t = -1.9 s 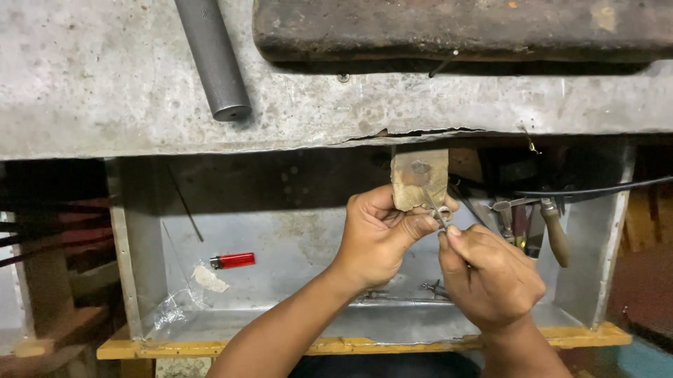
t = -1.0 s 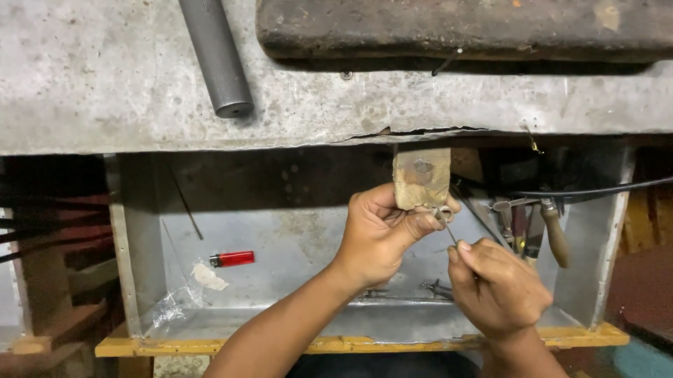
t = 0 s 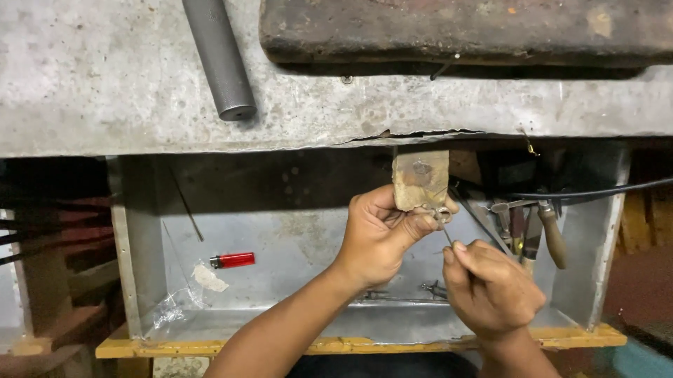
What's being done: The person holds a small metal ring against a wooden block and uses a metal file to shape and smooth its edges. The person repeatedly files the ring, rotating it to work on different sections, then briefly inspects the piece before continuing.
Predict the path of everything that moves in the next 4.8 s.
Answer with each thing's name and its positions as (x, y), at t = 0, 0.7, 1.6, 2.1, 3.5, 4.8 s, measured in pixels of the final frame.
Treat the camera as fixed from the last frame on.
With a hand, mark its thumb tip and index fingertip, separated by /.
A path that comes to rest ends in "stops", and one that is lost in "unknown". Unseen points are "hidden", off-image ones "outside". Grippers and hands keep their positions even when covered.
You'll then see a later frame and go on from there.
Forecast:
small metal ring: (443, 215) (442, 216) (443, 215) (443, 214) (439, 215) (452, 239)
thin needle file: (447, 235) (449, 232) (448, 236) (447, 236) (528, 254) (506, 233)
left hand: (440, 220)/(444, 203) (440, 220)/(445, 204) (441, 220)/(445, 203) (441, 218)/(445, 202) (442, 225)/(436, 216) (453, 249)/(450, 247)
right hand: (451, 248)/(459, 249) (453, 245)/(459, 247) (452, 253)/(455, 253) (449, 250)/(453, 253) (509, 271)/(502, 252) (463, 234)/(466, 224)

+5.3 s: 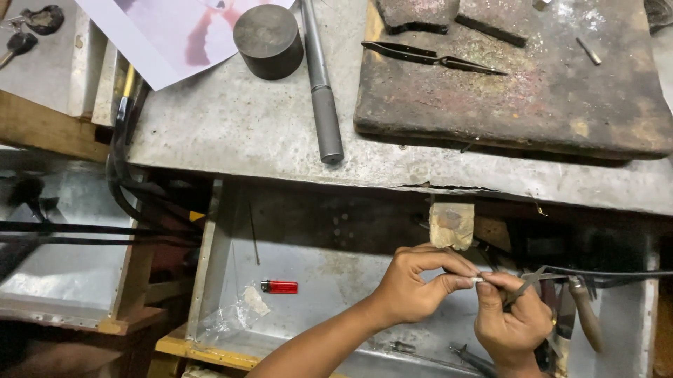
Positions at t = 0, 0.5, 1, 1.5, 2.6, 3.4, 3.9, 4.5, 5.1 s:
small metal ring: (476, 279) (477, 281) (476, 281) (476, 280) (473, 267) (464, 252) stops
thin needle file: (525, 287) (524, 286) (522, 290) (519, 293) (526, 281) (482, 286) (472, 289) (473, 287) (462, 310)
left hand: (474, 281)/(473, 279) (474, 281)/(472, 280) (474, 281)/(471, 280) (473, 280)/(472, 278) (472, 280)/(472, 266) (463, 263)/(459, 257) (463, 260)/(465, 250) stops
right hand: (486, 281)/(490, 275) (485, 283)/(489, 276) (484, 282)/(488, 277) (484, 284)/(489, 278) (514, 297)/(513, 266) (479, 297)/(497, 290) (472, 293)/(480, 289) (475, 281)/(477, 282) (471, 315)/(474, 308)

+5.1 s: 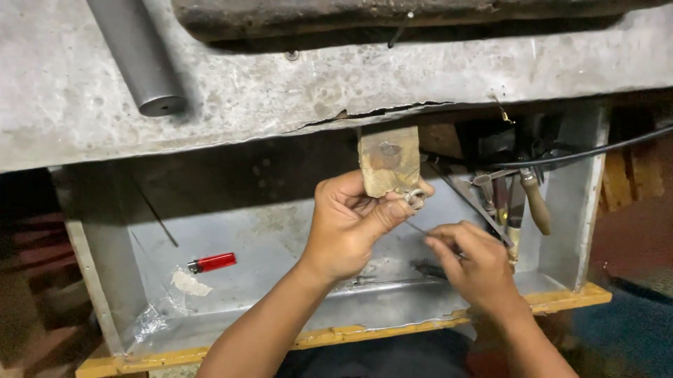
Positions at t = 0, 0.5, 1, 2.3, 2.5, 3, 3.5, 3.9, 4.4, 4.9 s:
larger metal file: (470, 205) (475, 197) (490, 234) (395, 219) (397, 225) (393, 229) (401, 217) (381, 218) (390, 227) (370, 222)
left hand: (413, 204)/(418, 188) (410, 205)/(407, 201) (411, 205)/(415, 190) (409, 203)/(415, 185) stops
right hand: (428, 244)/(430, 235) (487, 216)/(491, 211) (501, 276)/(512, 248) (438, 245)/(445, 238) (440, 248)/(448, 241) (437, 252)/(446, 246) (445, 238)/(454, 231) (433, 244)/(441, 238) (438, 249)/(449, 243) (431, 242)/(436, 235)

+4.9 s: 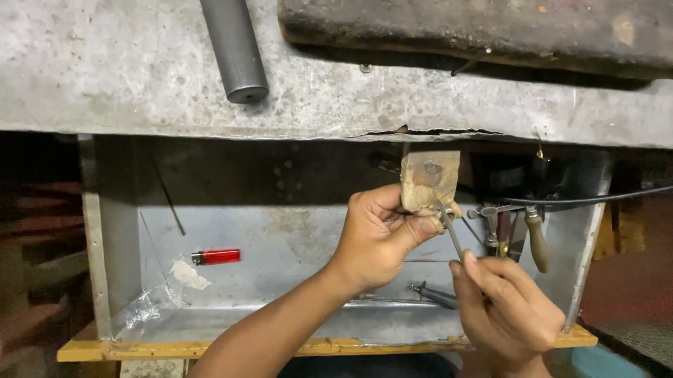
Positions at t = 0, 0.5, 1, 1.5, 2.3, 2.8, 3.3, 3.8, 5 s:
larger metal file: (451, 230) (443, 211) (454, 240) (455, 242) (454, 239) (492, 224) (458, 245) (453, 239) (448, 247)
left hand: (443, 223)/(447, 206) (443, 222)/(446, 207) (441, 223)/(447, 206) (440, 221)/(444, 208) (445, 222)/(446, 204) (452, 235)/(431, 218) (445, 227)/(432, 210) (447, 242)/(440, 225) (443, 225)/(436, 218)
right hand: (456, 262)/(464, 256) (455, 247)/(462, 239) (460, 273)/(466, 262) (456, 269)/(469, 264) (455, 266)/(464, 258) (477, 258)/(493, 245) (458, 271)/(463, 256) (454, 270)/(465, 257) (456, 280)/(463, 267)

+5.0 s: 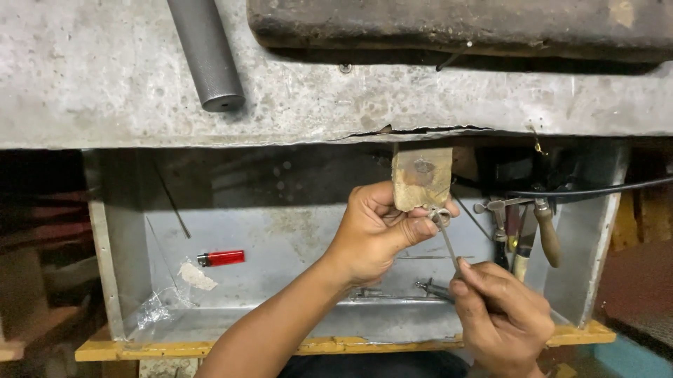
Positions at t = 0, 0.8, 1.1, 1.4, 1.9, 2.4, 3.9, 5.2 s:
larger metal file: (448, 245) (448, 241) (474, 225) (447, 239) (441, 233) (437, 220) (447, 241) (449, 244)
right hand: (456, 279)/(464, 266) (456, 269)/(466, 255) (471, 267)/(482, 249) (454, 275)/(463, 259) (452, 273)/(461, 255) (446, 263)/(456, 244) (454, 281)/(459, 259) (454, 282)/(462, 260)

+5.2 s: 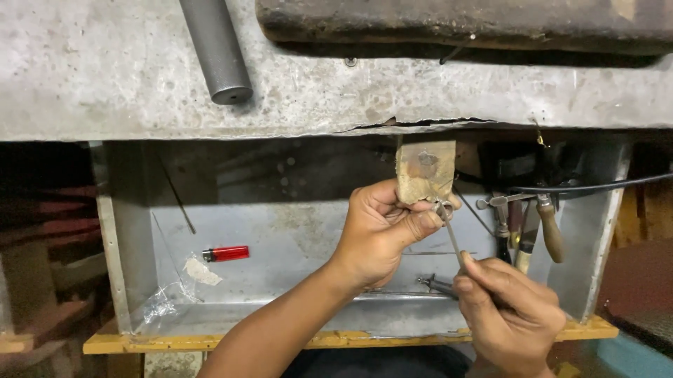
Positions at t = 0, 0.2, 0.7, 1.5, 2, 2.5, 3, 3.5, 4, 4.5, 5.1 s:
larger metal file: (453, 238) (443, 214) (451, 233) (462, 237) (454, 235) (456, 236) (458, 237) (458, 228) (449, 237) (452, 240) (476, 206)
left hand: (441, 217)/(433, 210) (443, 219)/(442, 205) (443, 219)/(440, 206) (447, 220)/(443, 215) (447, 219)/(438, 214) (447, 217)/(441, 212) (449, 218)/(445, 211) (448, 216)/(443, 213) (441, 219)/(428, 218) (443, 217)/(445, 207) (447, 220)/(450, 199)
right hand: (458, 275)/(467, 254) (452, 259)/(461, 236) (454, 268)/(460, 245) (464, 267)/(467, 249) (454, 261)/(459, 247) (456, 265)/(458, 250) (458, 264)/(460, 249) (458, 259)/(465, 243) (453, 269)/(457, 250) (460, 274)/(461, 255) (476, 252)/(482, 228)

